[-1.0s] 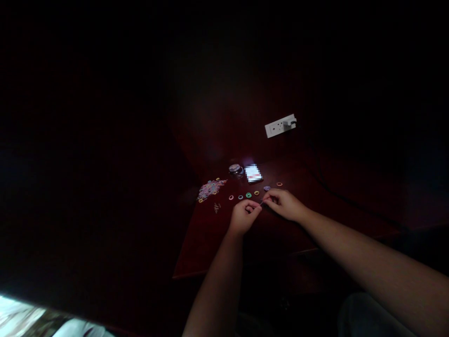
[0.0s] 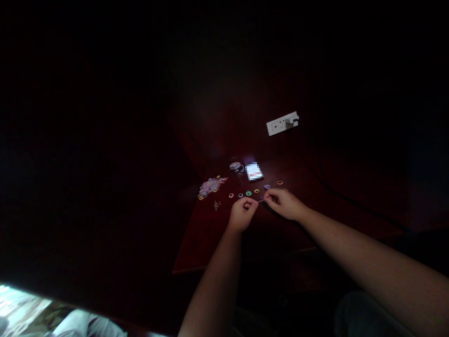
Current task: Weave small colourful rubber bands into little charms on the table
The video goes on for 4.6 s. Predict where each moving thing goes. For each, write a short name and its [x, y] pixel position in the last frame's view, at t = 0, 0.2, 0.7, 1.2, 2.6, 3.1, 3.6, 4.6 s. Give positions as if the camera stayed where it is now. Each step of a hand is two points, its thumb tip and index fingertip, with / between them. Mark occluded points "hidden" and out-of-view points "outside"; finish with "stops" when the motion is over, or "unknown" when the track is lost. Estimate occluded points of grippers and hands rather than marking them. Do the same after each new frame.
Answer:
small yellow rubber band: hidden hidden hidden hidden hidden [214, 204] [216, 202] [264, 195]
left hand: [258, 203]/[257, 205] [258, 205]/[257, 206] [261, 203]/[261, 204] [262, 203]/[261, 203] [213, 206]/[216, 197] [215, 201]/[215, 202] [214, 202]/[215, 200] [262, 197]/[259, 197]
right hand: [265, 201]/[266, 204] [265, 201]/[265, 204] [266, 196]/[264, 199] [272, 191]/[266, 190] [271, 194]/[268, 195] [271, 193]/[268, 195] [271, 192]/[268, 195] [265, 196]/[262, 196]

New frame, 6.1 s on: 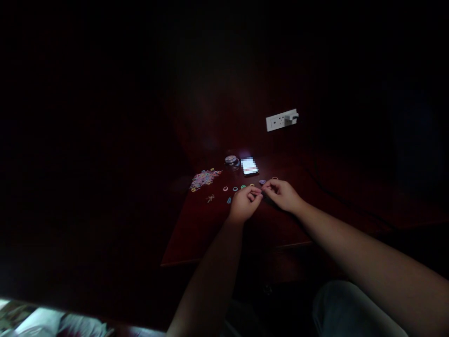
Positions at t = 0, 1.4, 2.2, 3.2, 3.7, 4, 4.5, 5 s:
small yellow rubber band: [262, 190] [261, 191] [271, 181] [276, 187] hidden hidden hidden hidden
left hand: [261, 196]/[261, 193] [259, 194]/[259, 196] [258, 196]/[258, 197] [256, 196]/[256, 198] [254, 196]/[255, 197] [253, 195]/[255, 196] [209, 198]/[205, 195] [207, 198]/[208, 200]
right hand: [263, 188]/[263, 192] [263, 191]/[264, 192] [276, 176]/[276, 180] [282, 186]/[276, 181] [276, 194]/[272, 181] [277, 189]/[274, 188] [279, 188]/[276, 189] [279, 187]/[275, 184]

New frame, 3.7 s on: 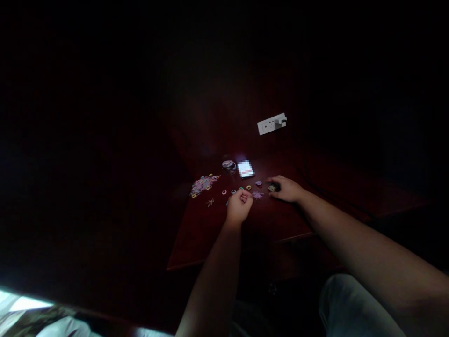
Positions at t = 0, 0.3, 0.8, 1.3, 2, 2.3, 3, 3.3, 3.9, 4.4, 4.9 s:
small yellow rubber band: hidden hidden hidden [208, 203] [207, 202] [206, 202] [221, 198] [257, 189] [256, 192] stops
left hand: [250, 197]/[251, 198] [249, 196]/[251, 197] [209, 203]/[205, 200] [207, 203]/[208, 205] [204, 204]/[206, 202] [203, 205]/[206, 201] [223, 199]/[221, 197] [254, 192]/[254, 185] [255, 195]/[253, 190] [252, 196]/[249, 190] [251, 195]/[248, 190]
right hand: [271, 194]/[267, 182] [272, 189]/[269, 189] [273, 188]/[271, 190] [273, 187]/[269, 184] [275, 181]/[274, 181] [275, 181]/[274, 182] [248, 209]/[249, 209] [257, 194]/[258, 192] [258, 192]/[258, 193] [258, 191]/[258, 192] [257, 193]/[256, 196]

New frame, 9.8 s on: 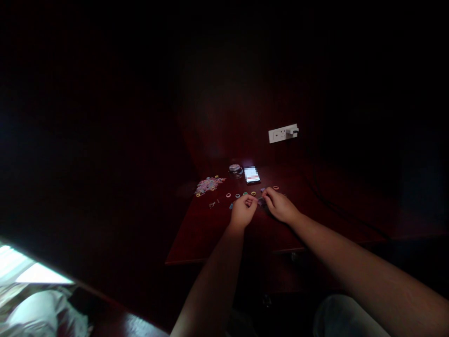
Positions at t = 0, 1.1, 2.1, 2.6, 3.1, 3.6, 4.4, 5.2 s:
small yellow rubber band: [260, 198] [260, 198] [259, 199] [260, 198] [260, 197] [270, 192] [278, 196] hidden
left hand: [256, 200]/[257, 202] [257, 201]/[258, 203] [256, 200]/[257, 203] [257, 200]/[257, 202] [257, 201]/[257, 203] [257, 200]/[257, 203] [256, 199]/[256, 202] [211, 207]/[209, 205]
right hand: [265, 197]/[263, 199] [265, 198]/[263, 200] [266, 198]/[265, 200] [266, 199]/[264, 200] [265, 200]/[260, 197] [275, 192]/[273, 194] [290, 187]/[284, 187] [292, 185]/[288, 187]

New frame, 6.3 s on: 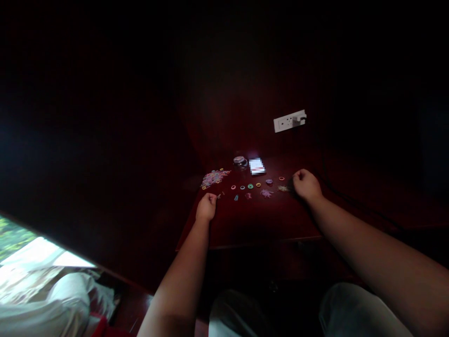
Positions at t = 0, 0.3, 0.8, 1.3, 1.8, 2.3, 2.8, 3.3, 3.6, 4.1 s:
small pale rubber band: [216, 198] [215, 197] [217, 197] [269, 187] stops
left hand: [215, 198]/[216, 199] [215, 198]/[215, 199] [216, 199]/[216, 198] [264, 191]/[266, 190] stops
right hand: [295, 176]/[294, 179] [294, 177]/[294, 179] [293, 177]/[292, 180] [271, 188]/[270, 190] [269, 187]/[274, 193] [270, 186]/[274, 194] [270, 186]/[272, 194] [269, 187]/[273, 195] [270, 188]/[272, 190] [272, 186]/[274, 190]

